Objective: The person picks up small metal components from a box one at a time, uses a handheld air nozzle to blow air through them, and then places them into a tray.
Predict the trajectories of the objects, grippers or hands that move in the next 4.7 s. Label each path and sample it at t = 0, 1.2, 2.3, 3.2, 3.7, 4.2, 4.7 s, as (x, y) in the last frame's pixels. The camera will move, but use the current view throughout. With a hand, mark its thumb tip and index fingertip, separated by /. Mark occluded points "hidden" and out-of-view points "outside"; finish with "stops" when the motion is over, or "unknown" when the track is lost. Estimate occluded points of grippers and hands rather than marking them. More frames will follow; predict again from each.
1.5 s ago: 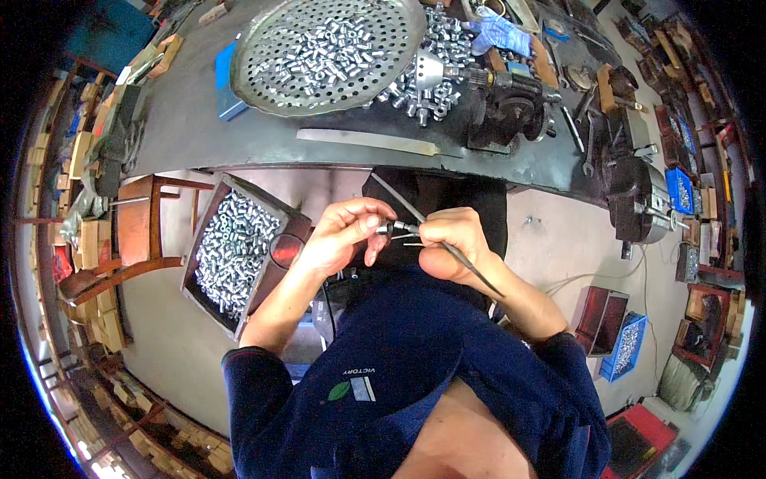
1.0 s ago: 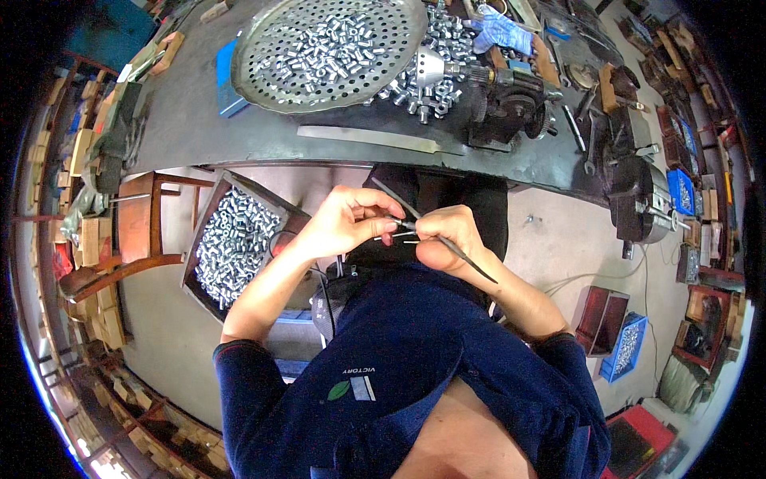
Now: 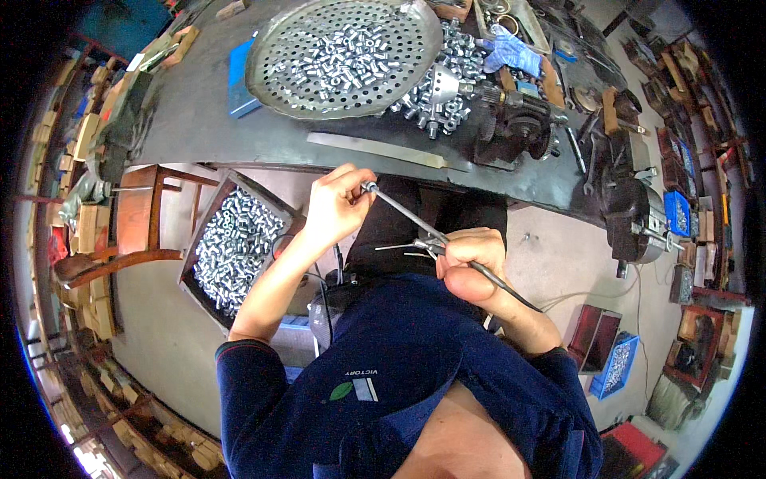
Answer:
long thin metal file: (455, 245) (427, 247) (434, 246) (437, 236) (431, 242) (443, 227) (446, 251)
short metal plug gauge: (429, 247) (408, 248) (410, 242) (413, 227) (413, 236) (421, 223) (416, 249)
small silver metal fitting: hidden (255, 226) (369, 222) (398, 221) (402, 231) (399, 211) (370, 196)
left hand: (367, 194)/(371, 182) (257, 226)/(255, 221) (357, 210)/(375, 209) (394, 219)/(396, 211) (401, 220)/(405, 226) (403, 219)/(408, 206) (368, 201)/(372, 190)
right hand: (445, 280)/(466, 272) (413, 272)/(441, 266) (416, 281)/(442, 263) (411, 258)/(440, 246) (419, 260)/(431, 253) (423, 243)/(447, 246) (432, 273)/(454, 269)

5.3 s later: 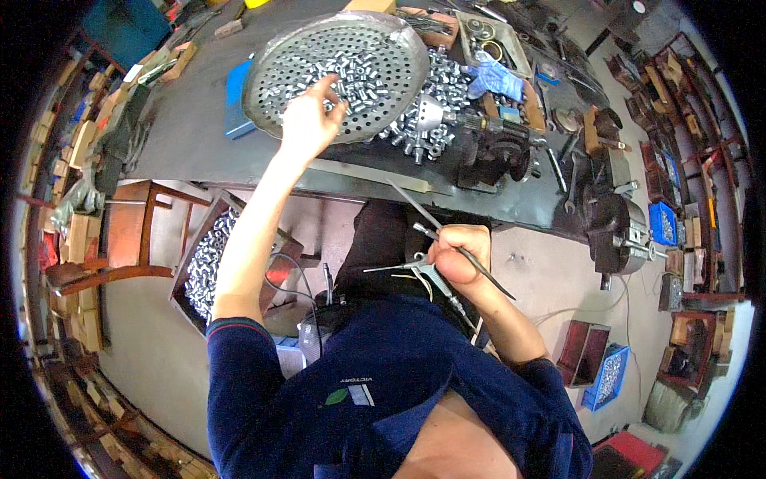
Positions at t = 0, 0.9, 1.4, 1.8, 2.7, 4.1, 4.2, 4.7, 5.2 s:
long thin metal file: (454, 241) (439, 237) (430, 243) (423, 251) (431, 256) (447, 254) (440, 256) (432, 257) (431, 264)
short metal plug gauge: (426, 231) (423, 235) (413, 243) (401, 250) (403, 250) (426, 251) (421, 255) (412, 257) (410, 264)
small silver metal fitting: hidden hidden hidden (267, 211) (374, 237) hidden hidden hidden hidden
left hand: (346, 105)/(341, 86) (250, 199)/(254, 191) (238, 224)/(230, 216) (265, 217)/(268, 208) (376, 247)/(380, 233) (276, 124)/(268, 112) (235, 174)/(235, 161) (257, 242)/(252, 241) (243, 232)/(242, 229)
right hand: (433, 256)/(452, 258) (436, 247)/(450, 261) (421, 252)/(439, 265) (407, 267)/(429, 270) (408, 275)/(432, 271) (432, 275)/(444, 275) (428, 276)/(444, 279) (421, 278)/(436, 281) (420, 281)/(440, 282)

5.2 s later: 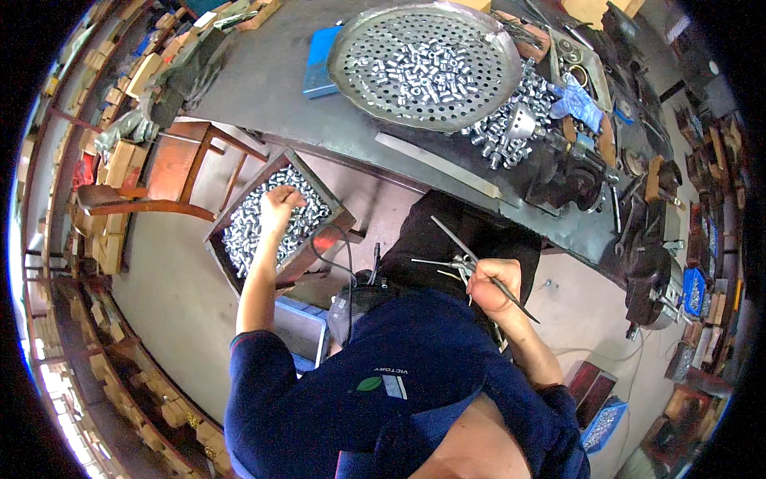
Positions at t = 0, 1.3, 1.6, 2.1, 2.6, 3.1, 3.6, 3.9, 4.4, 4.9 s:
long thin metal file: (486, 268) (504, 277) (501, 277) (497, 256) (506, 267) (494, 267) (494, 272) (482, 271) (473, 274) (474, 268)
short metal plug gauge: (466, 263) (481, 273) (477, 271) (475, 244) (488, 259) (473, 259) (475, 263) (458, 262) (451, 256) (454, 253)
small silver metal fitting: (294, 195) (425, 203) (428, 207) (445, 178) hidden hidden hidden hidden hidden hidden
small silver metal fitting: hidden hidden hidden hidden hidden hidden (298, 193) (372, 207) (438, 247) (442, 246)
left hand: (297, 194)/(296, 190) (424, 211)/(432, 199) (421, 213)/(432, 202) (440, 185)/(447, 173) (312, 124)/(311, 114) (303, 195)/(298, 187) (299, 199)/(295, 193) (360, 201)/(375, 199) (432, 237)/(441, 240) (441, 250)/(449, 242)
right hand: (472, 283)/(489, 288) (490, 306)/(505, 301) (486, 299)/(503, 300) (477, 271)/(496, 274) (489, 280)/(504, 287) (475, 283)/(497, 287) (477, 285)/(497, 292) (460, 299)/(484, 289) (453, 290)/(471, 282) (448, 284)/(465, 274)

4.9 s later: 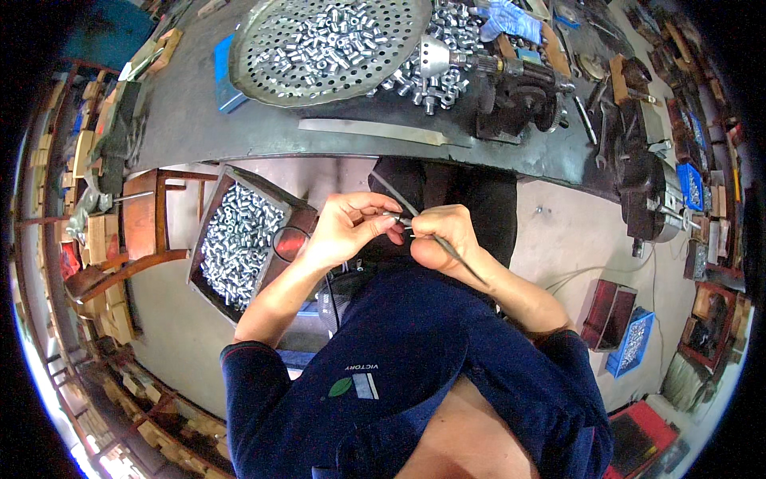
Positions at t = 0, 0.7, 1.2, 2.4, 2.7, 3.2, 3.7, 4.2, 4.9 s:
long thin metal file: (432, 231) (460, 221) (433, 229) (454, 213) (451, 219) (441, 226) (438, 223) (446, 214) (430, 229)
short metal plug gauge: (406, 222) (438, 219) (403, 231) (433, 213) (431, 219) (417, 226) (404, 214) (417, 208) (393, 222)
small silver metal fitting: (391, 217) (352, 176) (342, 182) hidden hidden hidden hidden hidden hidden
small silver metal fitting: hidden hidden hidden hidden hidden (244, 186) (380, 208) (400, 202) (372, 183)
left hand: (392, 222)/(398, 210) (357, 182)/(356, 167) (341, 187)/(344, 174) (247, 211)/(245, 200) (262, 203)/(258, 205) (240, 198)/(239, 183) (367, 200)/(388, 205) (398, 212)/(401, 194) (374, 194)/(374, 178)
right hand: (406, 258)/(425, 240) (445, 242)/(470, 243) (422, 255)/(449, 249) (445, 234)/(465, 237) (441, 238)/(459, 242) (429, 244)/(455, 245) (412, 258)/(441, 235) (425, 234)/(451, 229) (403, 264)/(433, 239)

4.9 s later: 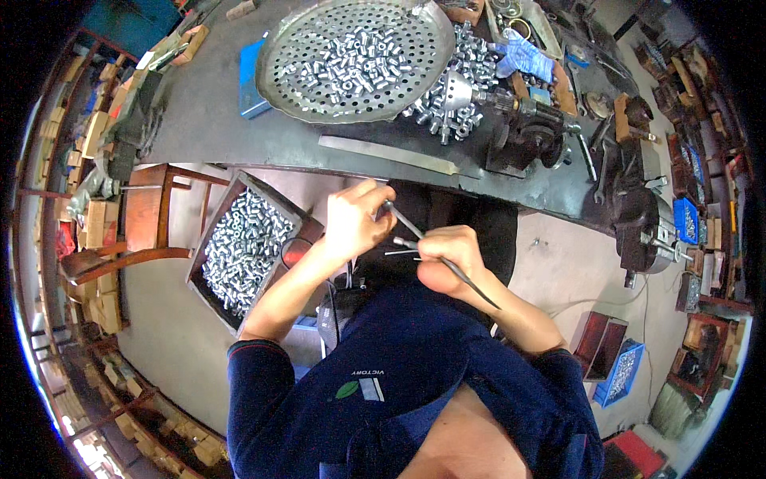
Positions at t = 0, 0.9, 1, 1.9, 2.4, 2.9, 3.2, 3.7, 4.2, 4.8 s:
long thin metal file: (440, 251) (465, 237) (457, 238) (444, 249) (443, 258) (458, 244) (458, 262) (452, 249) (486, 227) (459, 239)
short metal plug gauge: (407, 243) (445, 237) (437, 236) (413, 244) (415, 245) (425, 235) (429, 261) (417, 244) (462, 220) (439, 237)
small silver metal fitting: hidden hidden hidden (350, 215) (400, 235) (391, 217) (370, 200) (384, 206) (361, 89) hidden
left hand: (387, 216)/(389, 200) (240, 193)/(238, 184) (251, 213)/(249, 202) (346, 223)/(346, 207) (394, 229)/(403, 234) (393, 227)/(397, 212) (371, 207)/(374, 193) (384, 215)/(387, 202) (363, 100)/(363, 86) (253, 212)/(253, 199)
right hand: (414, 282)/(442, 261) (454, 259)/(469, 261) (447, 259)/(461, 261) (426, 281)/(451, 262) (424, 276)/(444, 264) (443, 264)/(457, 259) (445, 293)/(468, 279) (433, 269)/(455, 265) (466, 251)/(479, 250) (448, 259)/(464, 261)

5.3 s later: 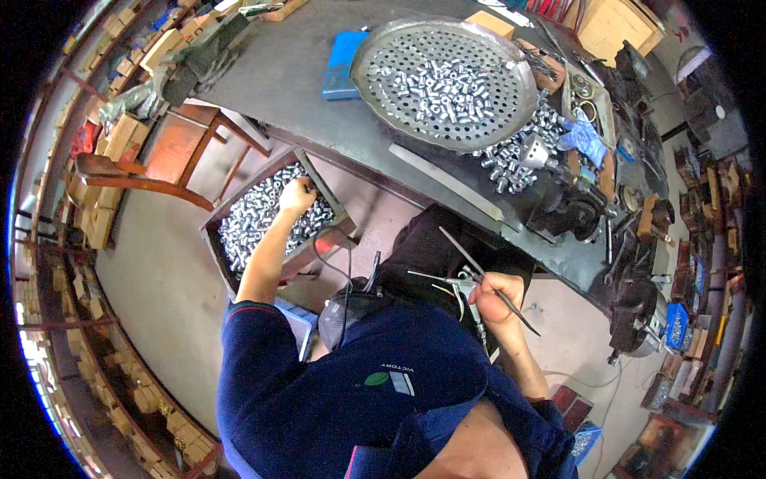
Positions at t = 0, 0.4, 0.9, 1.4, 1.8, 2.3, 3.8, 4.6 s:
long thin metal file: (490, 279) (491, 285) (490, 291) (475, 280) (481, 275) (495, 295) (483, 328) (484, 324)
short metal plug gauge: (473, 274) (471, 277) (468, 271) (460, 265) (467, 258) (482, 282) hidden hidden
silver air blow gun: (462, 285) (462, 285) (462, 285) (462, 285) (462, 285) (462, 285) (455, 320) (455, 316)
small silver metal fitting: (310, 187) (319, 176) (436, 254) (450, 257) (457, 251) (475, 272) (435, 238) (427, 248)
left hand: (313, 192)/(310, 190) (313, 176)/(322, 169) (432, 238)/(439, 253) (449, 257)/(450, 250) (458, 244)/(459, 245) (478, 266)/(481, 267) (441, 232)/(440, 236) (430, 249)/(426, 254)
right hand: (476, 296)/(487, 300) (474, 300)/(489, 303) (462, 310)/(488, 299) (453, 294)/(463, 287) (457, 287)/(468, 280) (478, 305)/(493, 309) (473, 334)/(470, 335) (473, 329)/(472, 333)

